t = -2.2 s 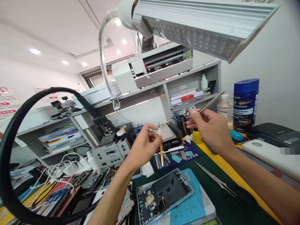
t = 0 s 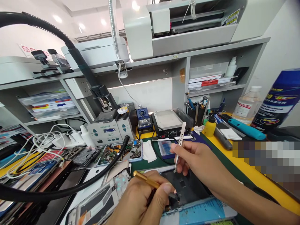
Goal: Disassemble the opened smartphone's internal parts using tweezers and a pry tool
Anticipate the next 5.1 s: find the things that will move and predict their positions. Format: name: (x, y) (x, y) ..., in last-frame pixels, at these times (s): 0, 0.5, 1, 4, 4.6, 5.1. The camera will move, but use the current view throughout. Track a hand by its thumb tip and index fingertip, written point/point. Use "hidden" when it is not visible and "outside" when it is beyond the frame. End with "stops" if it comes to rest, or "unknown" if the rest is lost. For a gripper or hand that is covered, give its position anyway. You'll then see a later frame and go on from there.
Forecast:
gold-handled pry knife: (154, 184) (143, 179) (133, 175) (128, 169) (129, 166) (130, 166)
perforated steel tweezers: (180, 145) (180, 146) (178, 145) (208, 179) hidden hidden
right hand: (168, 144)/(176, 161) (167, 145)/(175, 161) (167, 143)/(170, 161) (176, 181)/(175, 177) unknown

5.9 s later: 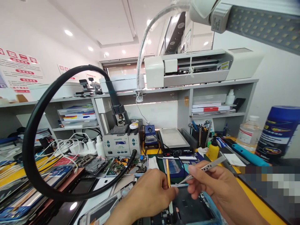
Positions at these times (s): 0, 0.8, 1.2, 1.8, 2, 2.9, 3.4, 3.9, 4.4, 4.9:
gold-handled pry knife: (169, 180) (179, 194) (179, 194) (179, 194) (179, 194) hidden hidden hidden hidden hidden
perforated steel tweezers: (204, 169) (210, 159) (210, 186) (180, 175) (166, 184) (185, 180) (185, 177) stops
left hand: (175, 191)/(165, 198) (176, 197)/(175, 199) (180, 165)/(178, 185) (175, 157)/(179, 164) (176, 163)/(174, 176) (188, 184)/(190, 194) (190, 179)/(189, 191) (189, 176)/(187, 193) (189, 177)/(191, 189) (188, 176)/(190, 189)
right hand: (187, 164)/(190, 178) (195, 154)/(196, 166) (190, 173)/(186, 174) (192, 198)/(184, 174) (192, 179)/(186, 174) (187, 165)/(189, 174) (189, 165)/(189, 173) (190, 165)/(189, 173) (189, 163)/(186, 172) (188, 163)/(186, 172)

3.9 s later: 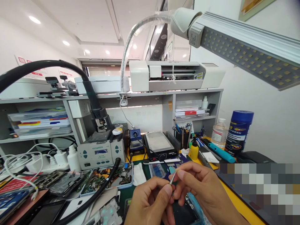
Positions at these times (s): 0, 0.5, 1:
left hand: (175, 182)/(173, 199) (174, 183)/(177, 194) (173, 182)/(175, 194)

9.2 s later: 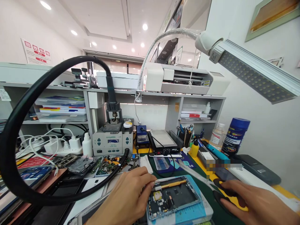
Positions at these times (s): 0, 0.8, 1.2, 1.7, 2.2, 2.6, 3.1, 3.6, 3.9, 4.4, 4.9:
gold-handled pry knife: (170, 184) (170, 184) (170, 184) (162, 184) (166, 182) (169, 179) (175, 162) (179, 161) (179, 160) (180, 158) (182, 154)
perforated steel tweezers: (155, 181) (153, 181) (150, 178) (146, 176) (145, 184) (145, 187) (144, 188) (155, 184) (141, 190) (143, 176) (143, 174)
black-handled scissors: (210, 184) (209, 177) hidden hidden hidden hidden (202, 173) stops
left hand: (152, 181)/(158, 190) (153, 183)/(159, 183) (150, 176)/(151, 188) (148, 173)/(146, 191) (151, 181)/(154, 191) (151, 185)/(154, 195) (150, 187)/(153, 197) (160, 180)/(157, 186) (153, 179)/(156, 181) (144, 169)/(157, 172) (148, 170)/(159, 168)
right hand: (222, 196)/(222, 191) (212, 179)/(218, 182) (181, 181)/(178, 184) (175, 179)/(174, 180) (177, 184)/(175, 183) (179, 184)/(178, 187) (179, 160)/(181, 165) (178, 163)/(180, 166) (172, 166)/(176, 175) (172, 163)/(178, 175) (175, 155)/(179, 167)

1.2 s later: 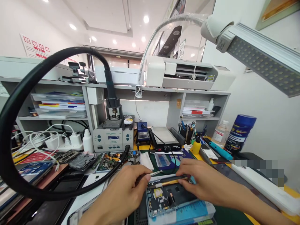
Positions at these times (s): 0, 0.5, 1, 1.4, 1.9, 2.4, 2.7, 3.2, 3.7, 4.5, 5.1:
gold-handled pry knife: (168, 183) (162, 182) (167, 179) (170, 177) (177, 160) (182, 158) (181, 158) (182, 156) (184, 152) (183, 154) (179, 160)
perforated steel tweezers: (150, 175) (146, 173) (145, 181) (146, 184) (144, 185) (155, 182) (141, 187) (143, 174) (143, 172) (141, 166) (154, 170)
left hand: (150, 174)/(152, 185) (148, 171)/(146, 189) (152, 178)/(155, 188) (151, 182)/(154, 192) (151, 184)/(153, 194) (160, 178)/(157, 184) (153, 177)/(157, 178) (144, 167)/(158, 170) (148, 167)/(160, 166) (157, 166)/(155, 176) (167, 177)/(165, 181)
right hand: (182, 178)/(179, 181) (176, 177)/(175, 178) (178, 182)/(176, 180) (181, 182)/(179, 184) (181, 158)/(182, 162) (179, 160)/(182, 164) (174, 163)/(178, 173) (174, 161)/(179, 172) (176, 152)/(180, 165) (178, 154)/(181, 168) (171, 169)/(177, 179)

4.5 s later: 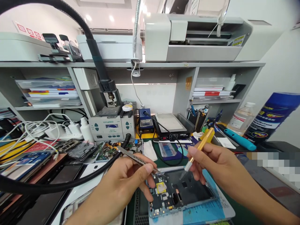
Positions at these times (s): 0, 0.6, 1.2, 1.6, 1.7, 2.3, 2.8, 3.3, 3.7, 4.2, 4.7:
gold-handled pry knife: (197, 152) (194, 165) (193, 171) (195, 175) (195, 175) (196, 178) (197, 179) (199, 181) (199, 180) (200, 180) (202, 185)
perforated steel tweezers: (138, 161) (155, 165) (159, 171) stops
left hand: (158, 163)/(156, 173) (171, 175)/(170, 179) (175, 178)/(170, 187) (175, 178)/(171, 189) (175, 177)/(171, 189) (175, 178)/(171, 190) (175, 177)/(171, 189) (175, 177)/(173, 191) stops
right hand: (187, 147)/(191, 163) (177, 166)/(186, 177) (175, 168)/(186, 186) (177, 173)/(187, 194) (177, 173)/(188, 194) (177, 176)/(188, 199) (179, 177)/(189, 201) (179, 177)/(192, 201) (179, 178)/(192, 204) (180, 177)/(195, 202) (178, 180)/(197, 206)

